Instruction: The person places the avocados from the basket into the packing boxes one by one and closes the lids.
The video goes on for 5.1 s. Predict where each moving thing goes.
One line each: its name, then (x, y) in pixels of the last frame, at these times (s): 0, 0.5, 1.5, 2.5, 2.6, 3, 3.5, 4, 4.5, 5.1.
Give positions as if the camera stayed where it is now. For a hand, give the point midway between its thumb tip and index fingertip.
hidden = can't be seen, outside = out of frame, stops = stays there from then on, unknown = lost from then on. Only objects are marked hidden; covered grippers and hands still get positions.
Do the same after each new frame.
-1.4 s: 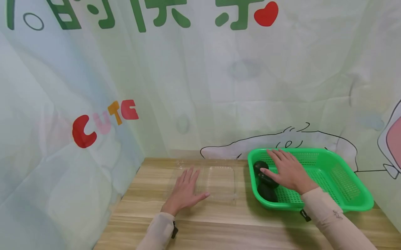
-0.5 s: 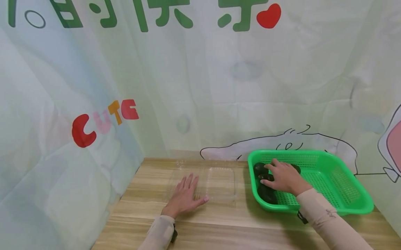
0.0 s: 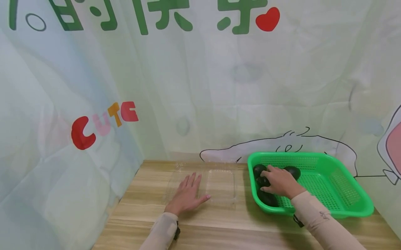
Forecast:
dark green avocado: (263, 182) (263, 182) (263, 184) (269, 179) (268, 179) (268, 179) (268, 179) (268, 178) (264, 175) (253, 173)
right hand: (253, 182) (254, 183) (256, 184) (261, 180) (261, 180) (261, 179) (260, 179) (260, 177) (255, 174) (245, 172)

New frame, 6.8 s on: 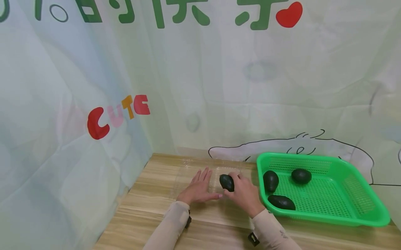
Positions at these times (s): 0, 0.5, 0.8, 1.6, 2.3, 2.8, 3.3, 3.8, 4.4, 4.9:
dark green avocado: (227, 183) (221, 185) (219, 187) (222, 187) stops
dark green avocado: (282, 202) (282, 202) (282, 202) (282, 202) (278, 203) (276, 200) stops
right hand: (219, 181) (213, 184) (213, 184) (252, 175) (267, 194) (267, 198) (267, 198) (266, 200) stops

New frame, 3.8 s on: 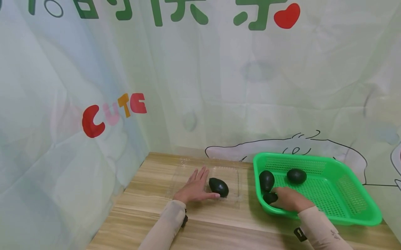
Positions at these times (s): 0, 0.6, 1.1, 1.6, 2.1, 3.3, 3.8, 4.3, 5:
dark green avocado: (271, 198) (270, 197) (270, 198) (270, 197) (271, 193) (260, 174) (247, 174) (236, 180) (229, 185)
right hand: (262, 200) (261, 201) (260, 200) (260, 199) (262, 193) (251, 172) (238, 172) (226, 177) (220, 183)

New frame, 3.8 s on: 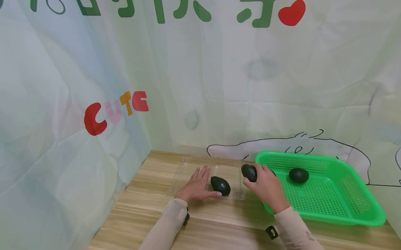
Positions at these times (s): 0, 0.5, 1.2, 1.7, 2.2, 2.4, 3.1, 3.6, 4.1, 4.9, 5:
dark green avocado: (249, 173) (238, 178) (231, 184) (232, 189) (232, 187) stops
right hand: (240, 171) (228, 175) (222, 182) (223, 186) (222, 190) (221, 192) (235, 179) (246, 173) (255, 169) stops

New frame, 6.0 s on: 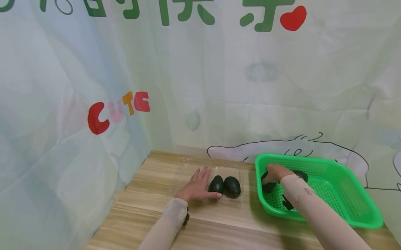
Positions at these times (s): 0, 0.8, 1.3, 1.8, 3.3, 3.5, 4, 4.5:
dark green avocado: (268, 183) (271, 182) (273, 178) (273, 177) (261, 171) (259, 173) (253, 175) (246, 179)
right hand: (257, 178) (257, 178) (260, 171) (260, 169) (251, 169) (249, 170) (243, 171) (237, 174)

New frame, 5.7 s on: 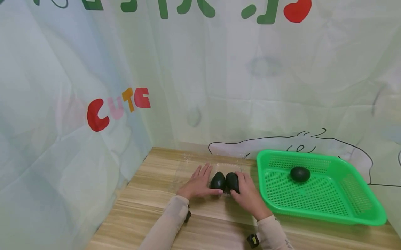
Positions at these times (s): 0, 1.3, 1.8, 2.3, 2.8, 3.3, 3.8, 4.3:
dark green avocado: (232, 181) (226, 166) (230, 166) stops
right hand: (225, 179) (219, 178) (220, 178) (224, 175) (231, 171) (254, 163) (268, 161) (276, 162)

